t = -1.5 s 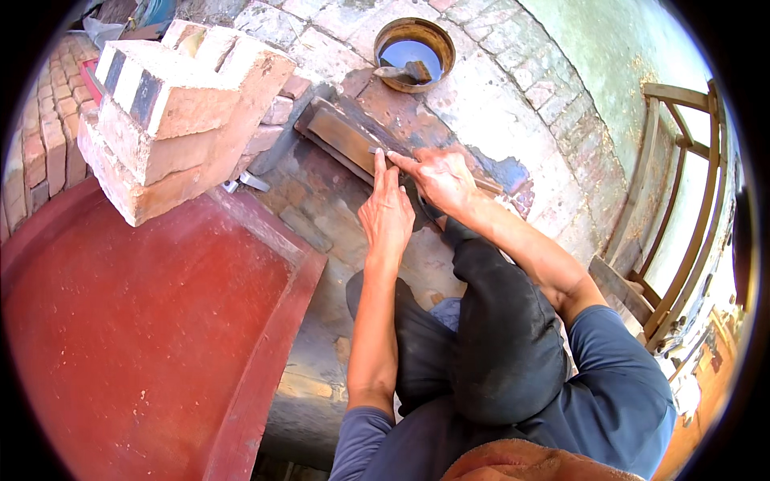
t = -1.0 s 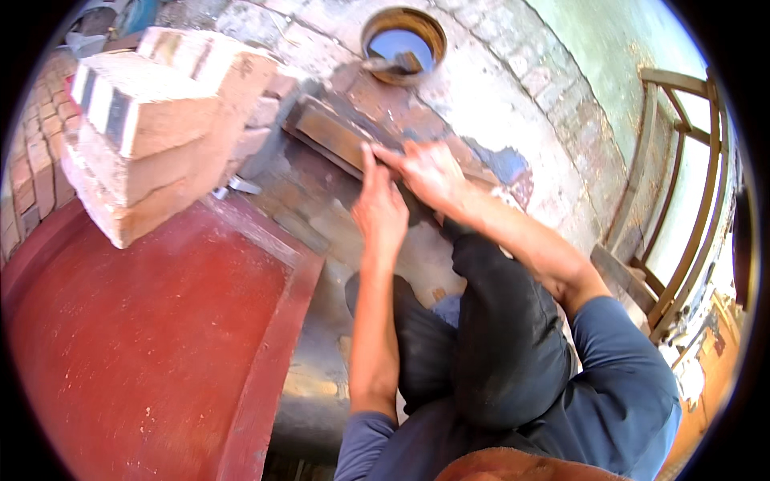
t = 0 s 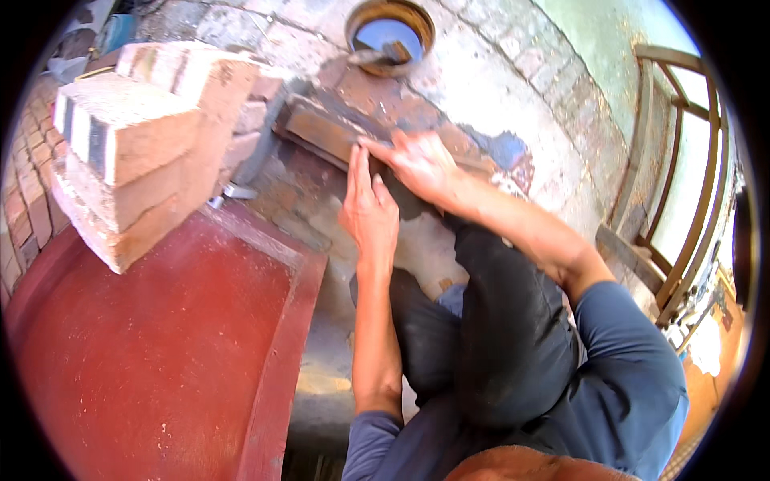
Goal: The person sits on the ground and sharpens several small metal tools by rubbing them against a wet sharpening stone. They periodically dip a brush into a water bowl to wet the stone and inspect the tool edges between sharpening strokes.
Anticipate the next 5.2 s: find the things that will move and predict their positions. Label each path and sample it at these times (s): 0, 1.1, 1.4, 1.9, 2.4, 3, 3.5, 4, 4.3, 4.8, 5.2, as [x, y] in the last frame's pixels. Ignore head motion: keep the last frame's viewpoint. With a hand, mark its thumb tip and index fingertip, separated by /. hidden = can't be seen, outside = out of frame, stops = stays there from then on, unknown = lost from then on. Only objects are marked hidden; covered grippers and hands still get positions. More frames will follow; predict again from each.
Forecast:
small chisel with wooden handle: [467, 165] [459, 150] [439, 152] [467, 149] [463, 140] [454, 130] [470, 150] [457, 136] [457, 146] [462, 153] [455, 147]
flat bristle brush: [380, 55] [380, 55] [380, 55] [380, 55] [380, 55] [380, 55] [380, 55] [380, 55] [380, 55] [354, 62] [316, 155]
left hand: [375, 181]/[358, 149] [376, 165]/[342, 131] [359, 173]/[350, 154] [384, 177]/[361, 140] [398, 179]/[359, 141] [391, 166]/[349, 130] [402, 174]/[360, 139] [377, 146]/[343, 119] [353, 73]/[316, 65] [331, 82]/[325, 78] [291, 214]/[286, 203]
right hand: [392, 159]/[368, 139] [382, 148]/[355, 123] [408, 149]/[395, 131] [390, 147]/[380, 140] [403, 151]/[372, 137] [395, 144]/[360, 125] [404, 156]/[370, 137] [399, 149]/[368, 132] [401, 154]/[367, 137] stops

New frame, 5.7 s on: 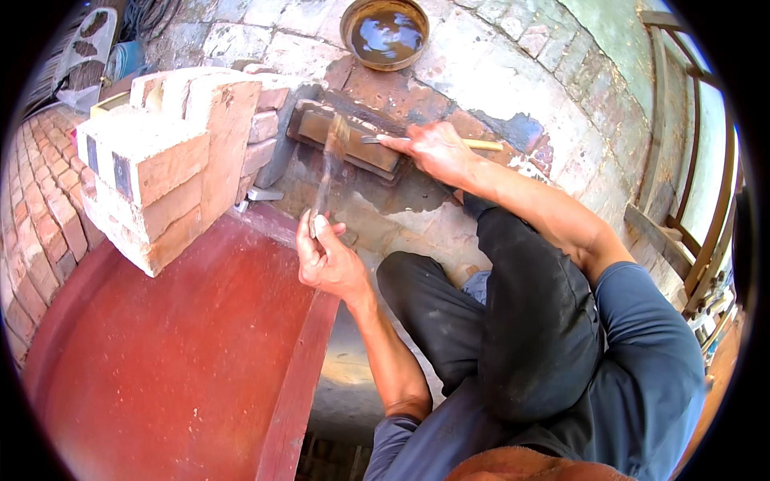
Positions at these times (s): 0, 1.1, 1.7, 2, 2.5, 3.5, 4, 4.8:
small chisel with wooden handle: [473, 143] [475, 138] [457, 119] [461, 118] [479, 131] [396, 140] [404, 136] [485, 146]
flat bristle brush: [330, 166] [373, 54] stops
left hand: [320, 217]/[313, 207] [391, 155]/[367, 127] [408, 157]/[363, 128] [409, 155]/[363, 126] [422, 164]/[377, 131] [407, 177]/[378, 146] [407, 170]/[371, 137] [419, 167]/[371, 133]
right hand: [415, 149]/[384, 136] [412, 147]/[384, 134] [402, 141]/[371, 125] [401, 134]/[370, 123] [418, 144]/[386, 130] [401, 145]/[399, 147] [408, 140]/[399, 130] [410, 151]/[382, 133]

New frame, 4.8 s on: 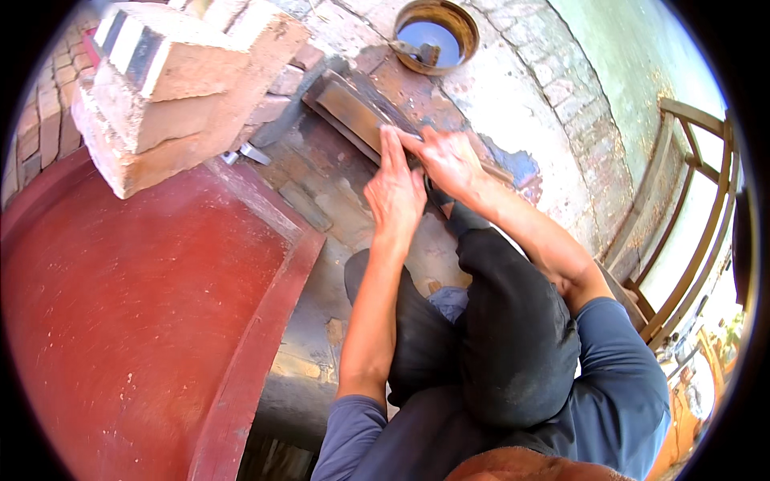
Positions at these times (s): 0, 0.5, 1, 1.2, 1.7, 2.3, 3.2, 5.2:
small chisel with wooden handle: [490, 170] [481, 161] [488, 177] [476, 160] [488, 175] [489, 174] [481, 160] [402, 131]
right hand: [417, 154]/[396, 128] [405, 149]/[383, 122] [413, 155]/[395, 132] [401, 147]/[384, 125] [413, 156]/[394, 133] [415, 154]/[394, 130] [406, 148]/[388, 124] [411, 131]/[412, 137]

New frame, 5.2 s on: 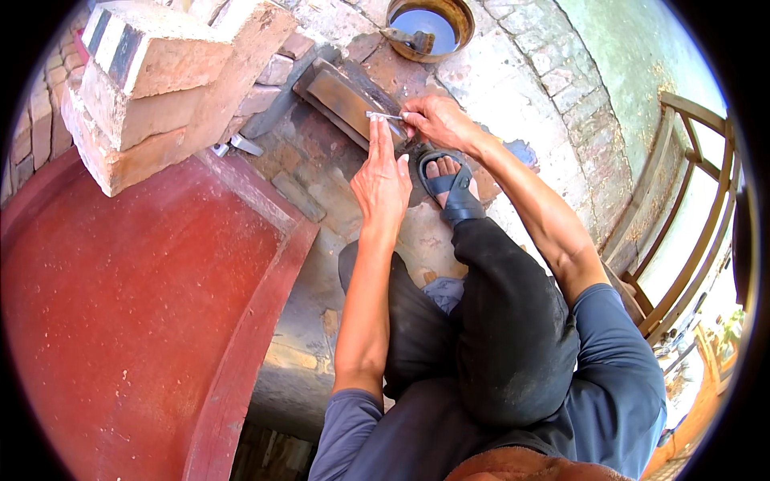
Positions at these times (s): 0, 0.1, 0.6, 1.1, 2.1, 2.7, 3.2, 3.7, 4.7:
small chisel with wooden handle: [397, 118] [482, 131] [480, 126] [467, 119] [468, 119] [481, 138] [475, 125] [400, 125] [488, 160]
left hand: [403, 158]/[380, 118] [403, 154]/[379, 114] [407, 150]/[374, 109] [406, 148]/[366, 106] [409, 150]/[368, 106] [417, 157]/[378, 112] [403, 133]/[364, 91] [404, 168]/[380, 126] [412, 163]/[379, 119]
right hand: [406, 118]/[407, 124] [409, 116]/[405, 112] [410, 122]/[389, 105] [407, 129]/[378, 104] [408, 128]/[379, 108] [419, 137]/[390, 112] [404, 114]/[377, 92] [409, 129]/[406, 129] [417, 145]/[392, 122]

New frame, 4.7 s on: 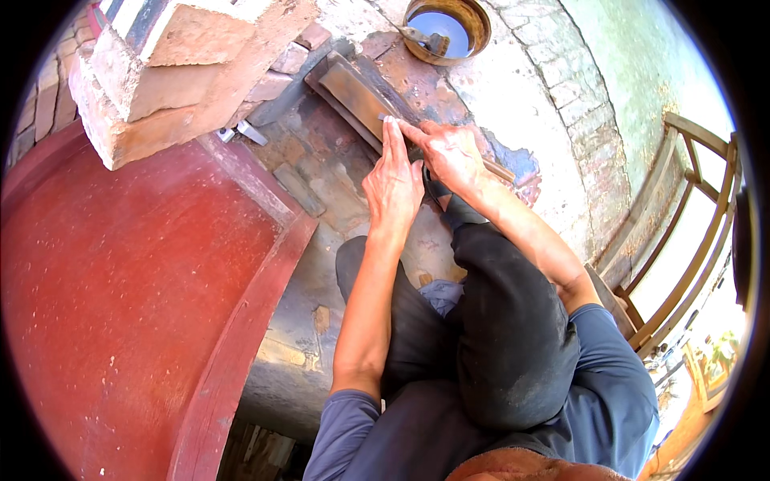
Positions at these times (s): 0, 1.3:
right hand: [423, 148]/[399, 123] [406, 142]/[391, 125]

